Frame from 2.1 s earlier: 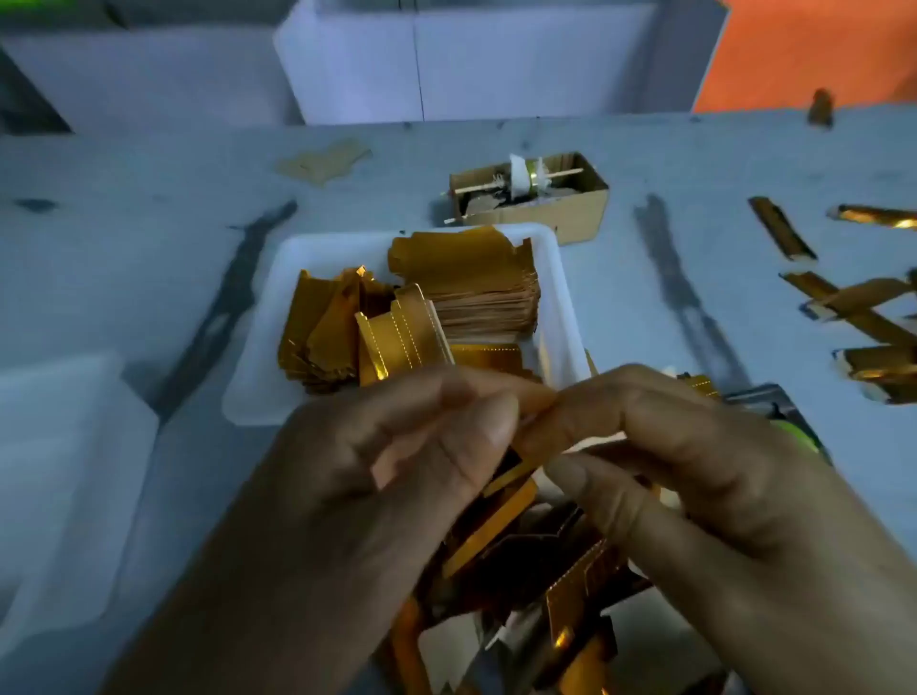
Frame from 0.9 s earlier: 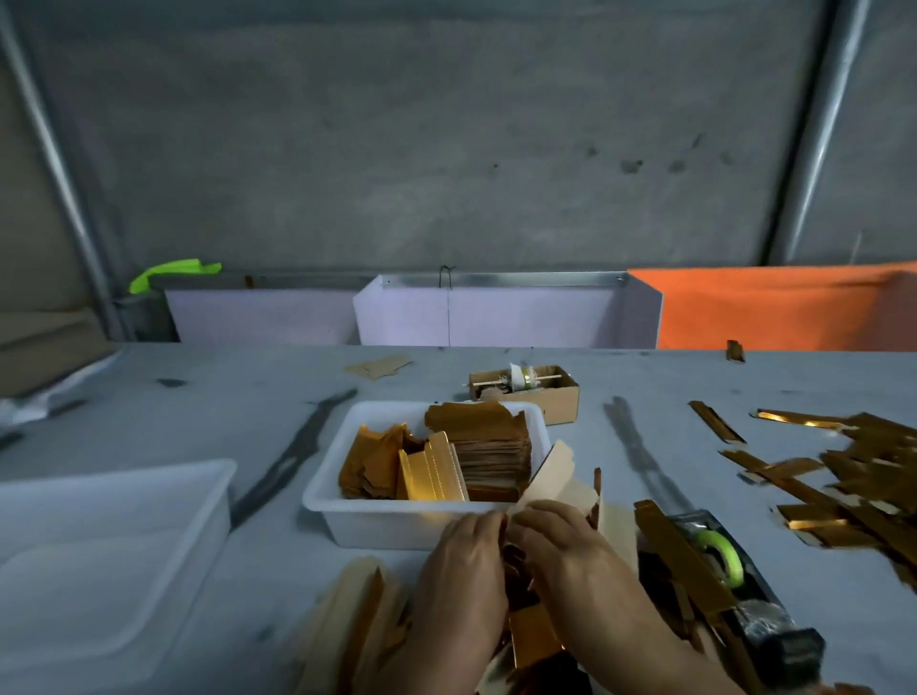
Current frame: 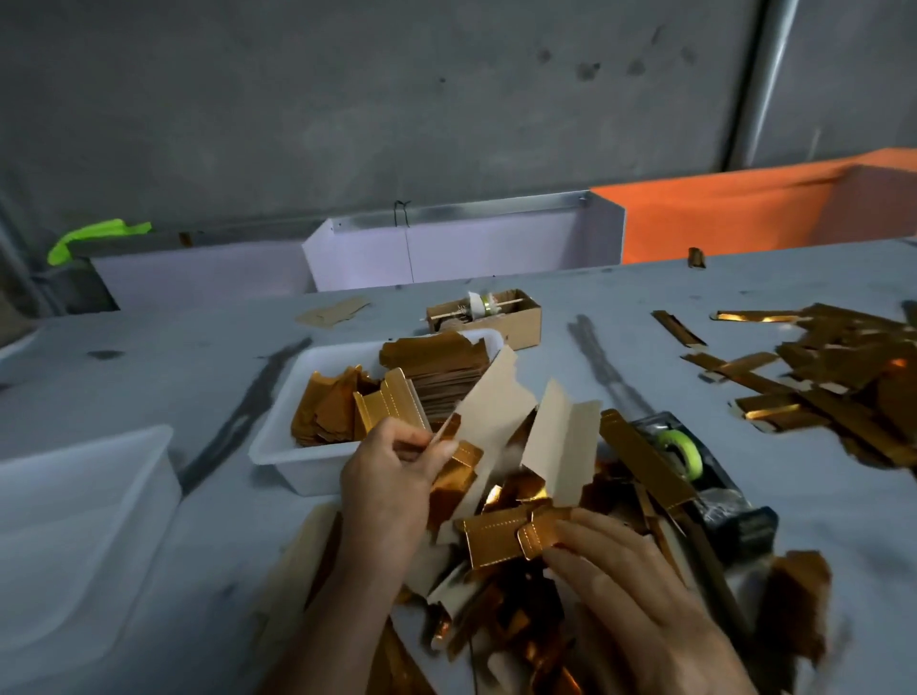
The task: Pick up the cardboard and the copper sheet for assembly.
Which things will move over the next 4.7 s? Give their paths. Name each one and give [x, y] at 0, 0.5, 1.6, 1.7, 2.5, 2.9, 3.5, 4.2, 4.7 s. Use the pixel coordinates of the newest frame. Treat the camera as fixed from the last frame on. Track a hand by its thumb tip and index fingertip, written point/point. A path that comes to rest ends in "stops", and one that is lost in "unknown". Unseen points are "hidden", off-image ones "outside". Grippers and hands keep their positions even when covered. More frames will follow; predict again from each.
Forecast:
gold foil cardboard blank: [487, 416] [403, 375] [477, 440] [491, 440] [461, 432] [430, 442] [470, 457] [496, 443] [492, 444]
gold foil cardboard blank: hidden [467, 345] [533, 320] [533, 302] [583, 398] [631, 371] hidden hidden hidden
left hand: [453, 436]/[435, 434] [374, 383]/[358, 382] [458, 471]/[446, 400] [456, 461]/[451, 397] [424, 419]/[432, 359] [375, 430]/[378, 384] [430, 466]/[438, 417] [479, 466]/[486, 453] [479, 458]/[483, 433]
right hand: [544, 620]/[529, 564] [612, 569]/[576, 521] [549, 452]/[498, 446] [563, 435]/[516, 443] [572, 424]/[563, 411] [634, 397]/[624, 390] [526, 454]/[503, 400] [522, 450]/[512, 438] [521, 451]/[498, 445]

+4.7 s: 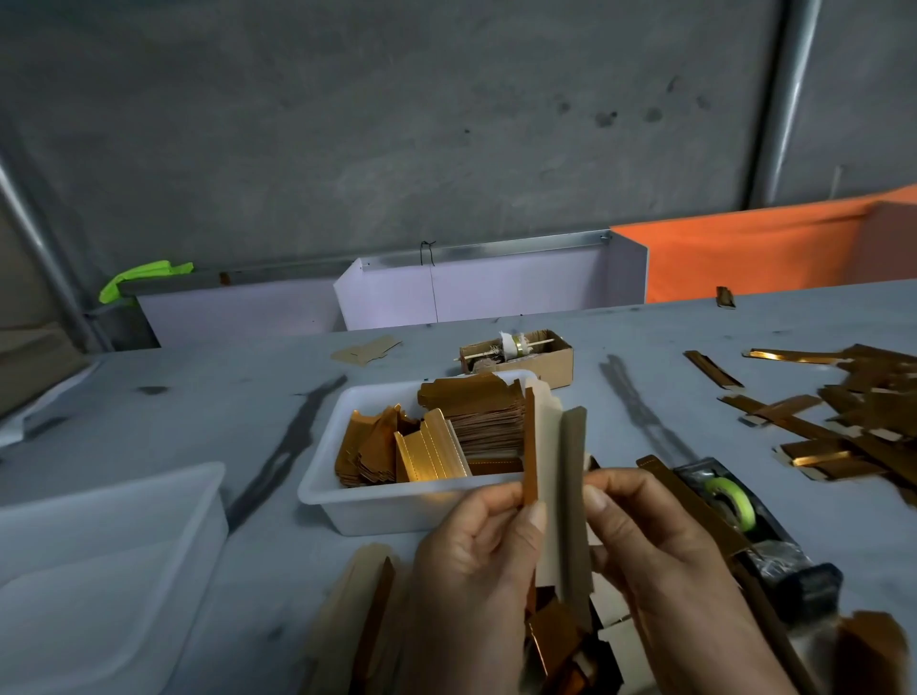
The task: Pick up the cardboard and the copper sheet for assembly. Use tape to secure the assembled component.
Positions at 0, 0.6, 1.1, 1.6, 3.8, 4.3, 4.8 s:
gold foil cardboard blank: [556, 494] [591, 514] [612, 536] [599, 535] hidden [601, 573] [622, 587]
black tape dispenser with green roll: [754, 537] [754, 537] [754, 537] [754, 537] [754, 537] [754, 537] [718, 516]
left hand: [542, 508]/[546, 483] [575, 511]/[586, 464] [601, 518]/[602, 498] [575, 500]/[575, 497] unknown
right hand: [590, 504]/[561, 496] [587, 524]/[575, 477] [607, 516]/[577, 502] [637, 479]/[572, 509] unknown

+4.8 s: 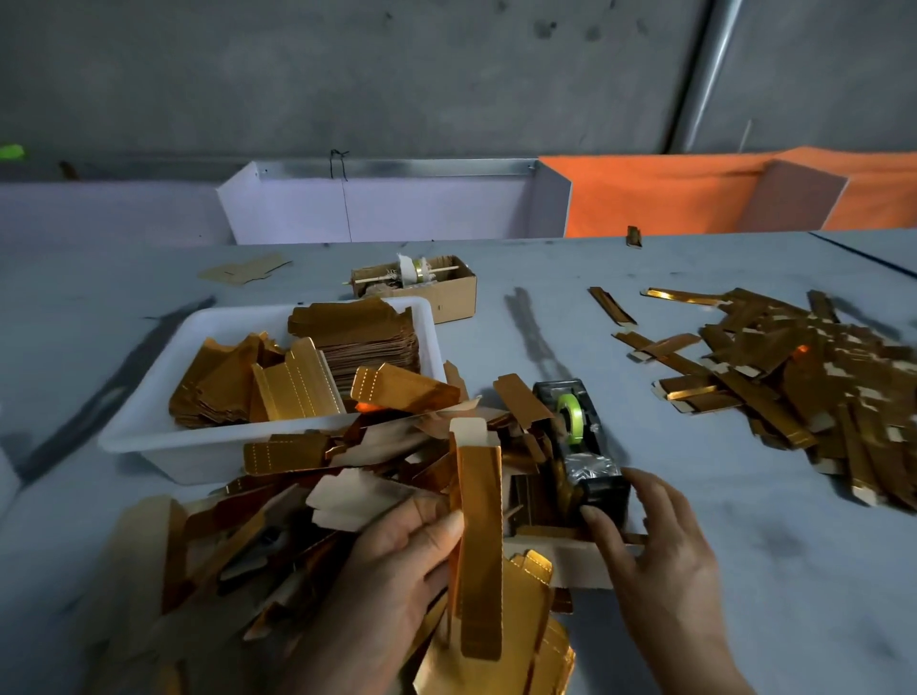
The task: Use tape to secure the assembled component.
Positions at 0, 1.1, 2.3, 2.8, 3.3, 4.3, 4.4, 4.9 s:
gold foil cardboard blank: [477, 533] [472, 522] [549, 553] [575, 550] [570, 547] [548, 571] [549, 566] [552, 498]
black tape dispenser with green roll: [583, 456] [548, 522] [584, 557] [522, 475] stops
left hand: [461, 526]/[476, 516] [448, 509]/[473, 496] [528, 529]/[544, 532] [554, 524]/[562, 523] [552, 522]/[558, 515] [537, 535]/[538, 517] [535, 532]/[535, 512] [531, 509]/[536, 513]
right hand: [584, 516]/[617, 472] [565, 567]/[583, 544] [603, 576]/[600, 594] [599, 573]/[595, 590] [652, 560]/[642, 572] [561, 561]/[565, 518] [544, 550]/[560, 518] [523, 531]/[562, 516]

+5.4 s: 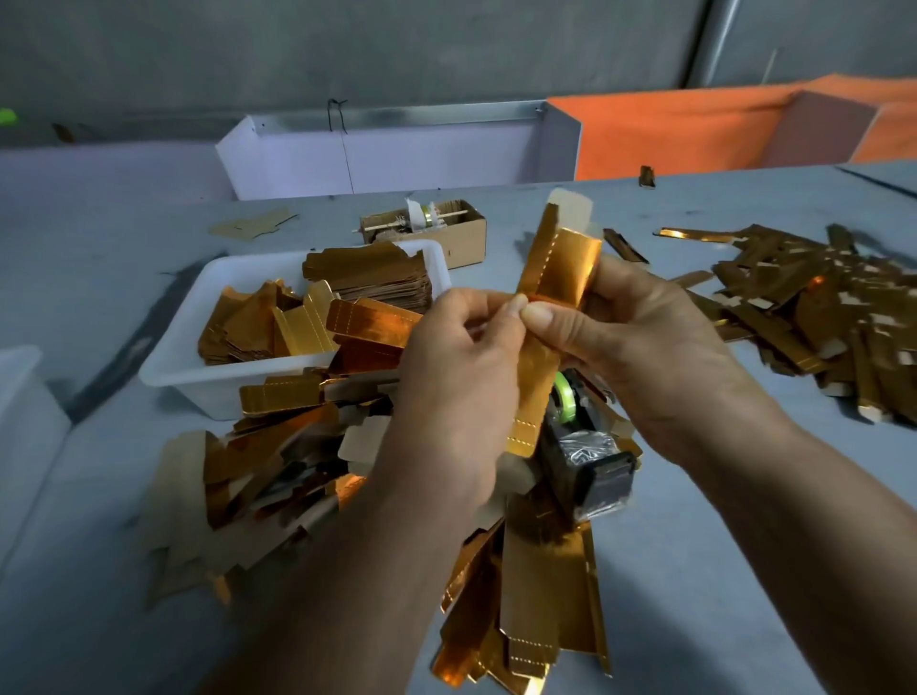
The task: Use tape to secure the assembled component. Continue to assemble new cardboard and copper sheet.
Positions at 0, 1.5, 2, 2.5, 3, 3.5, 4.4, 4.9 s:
gold foil cardboard blank: [549, 322] [576, 269] [667, 384] stops
gold foil cardboard blank: hidden hidden [523, 356] [532, 395] [523, 379] [546, 385] [541, 401] [531, 430]
gold foil cardboard blank: hidden hidden [498, 362] [473, 379] [448, 375] [473, 416] hidden hidden
left hand: [519, 285]/[532, 293] [514, 356]/[487, 311] [536, 414]/[566, 380] [487, 395]/[520, 378] [499, 386]/[494, 391] [460, 413]/[465, 390] [519, 412]/[515, 402] [495, 394]/[497, 405]
right hand: [523, 311]/[513, 285] [617, 300]/[614, 277] [520, 482]/[530, 388] [538, 433]/[536, 414] [522, 422]/[526, 404] [566, 398]/[569, 390] [540, 444]/[558, 429] [553, 449]/[555, 479]

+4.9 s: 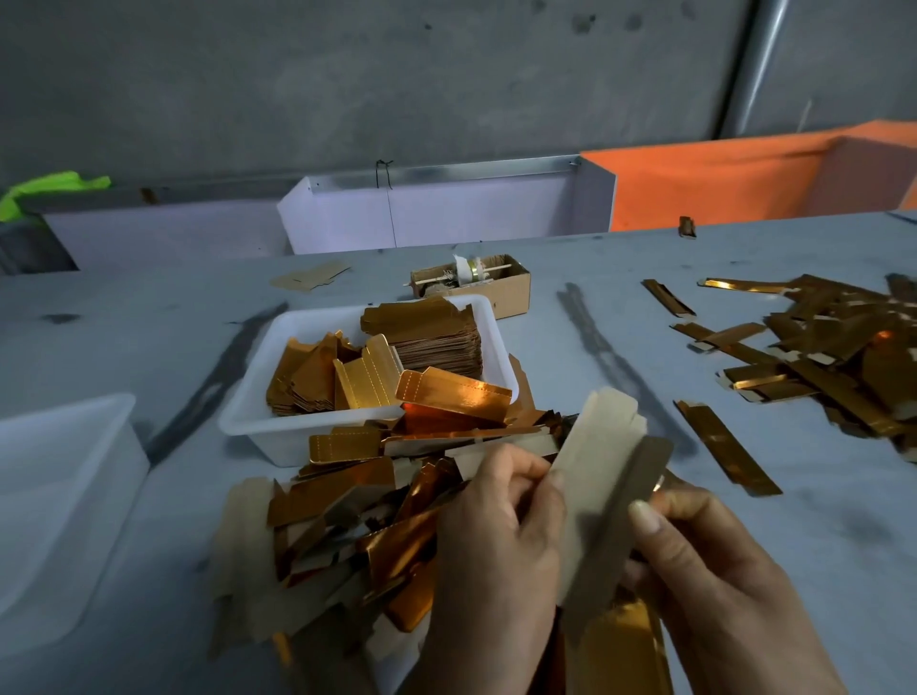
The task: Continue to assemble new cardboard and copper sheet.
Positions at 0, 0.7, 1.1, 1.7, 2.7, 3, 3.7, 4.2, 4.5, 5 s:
gold foil cardboard blank: [605, 502] [617, 510] [618, 507] [613, 516] [587, 590] [517, 567] [623, 558] [676, 575] [671, 576] [675, 553]
left hand: [564, 461]/[567, 473] [595, 485]/[599, 485] [600, 502]/[610, 500] [600, 507]/[586, 495] [562, 557]/[601, 547] [501, 524]/[530, 512] [594, 524]/[641, 497] [642, 539]/[697, 523] [642, 541]/[673, 521] [652, 523]/[681, 492]
right hand: [635, 526]/[632, 553] [601, 511]/[628, 510] [593, 511]/[621, 510] [631, 526]/[615, 518] [672, 518]/[665, 492] [548, 531]/[535, 469] [657, 512]/[655, 529] [661, 510]/[649, 529] [677, 495]/[663, 515] [668, 546]/[672, 571]

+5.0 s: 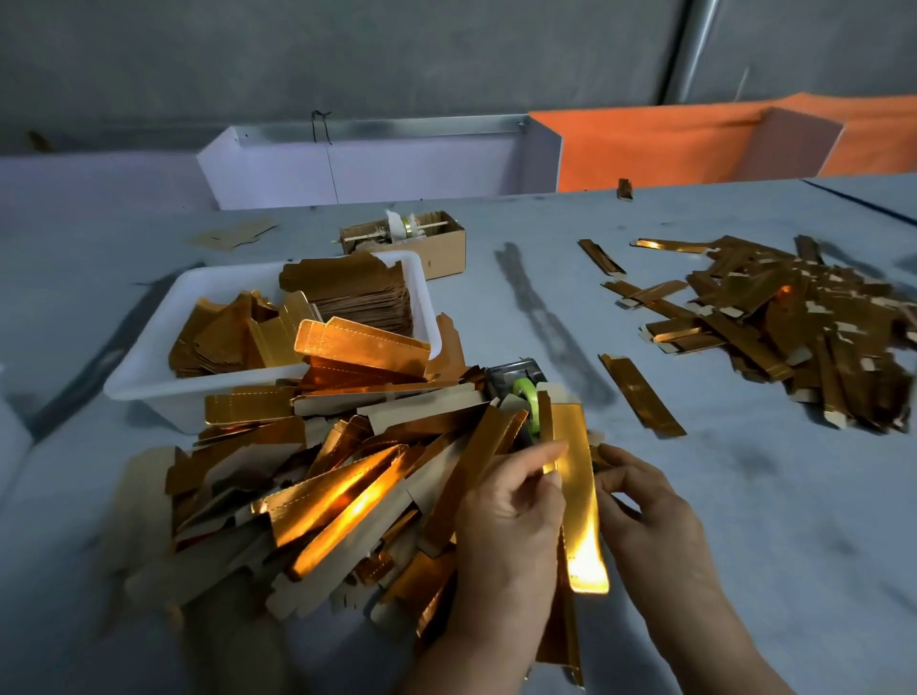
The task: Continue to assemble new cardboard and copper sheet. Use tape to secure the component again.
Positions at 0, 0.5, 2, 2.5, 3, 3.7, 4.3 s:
gold foil cardboard blank: [575, 490] [569, 480] [549, 503] [556, 513] [545, 529] [549, 516] [656, 356]
left hand: [557, 464]/[581, 432] [556, 464]/[576, 429] [550, 484]/[534, 435] [542, 485]/[535, 464] [525, 494]/[494, 468] [537, 524]/[533, 520] [486, 449]/[461, 374]
right hand: [576, 486]/[576, 508] [578, 488]/[578, 505] [534, 475]/[561, 448] [534, 474]/[571, 453] [511, 532]/[511, 498] [537, 541]/[526, 530] [678, 345]/[674, 345]

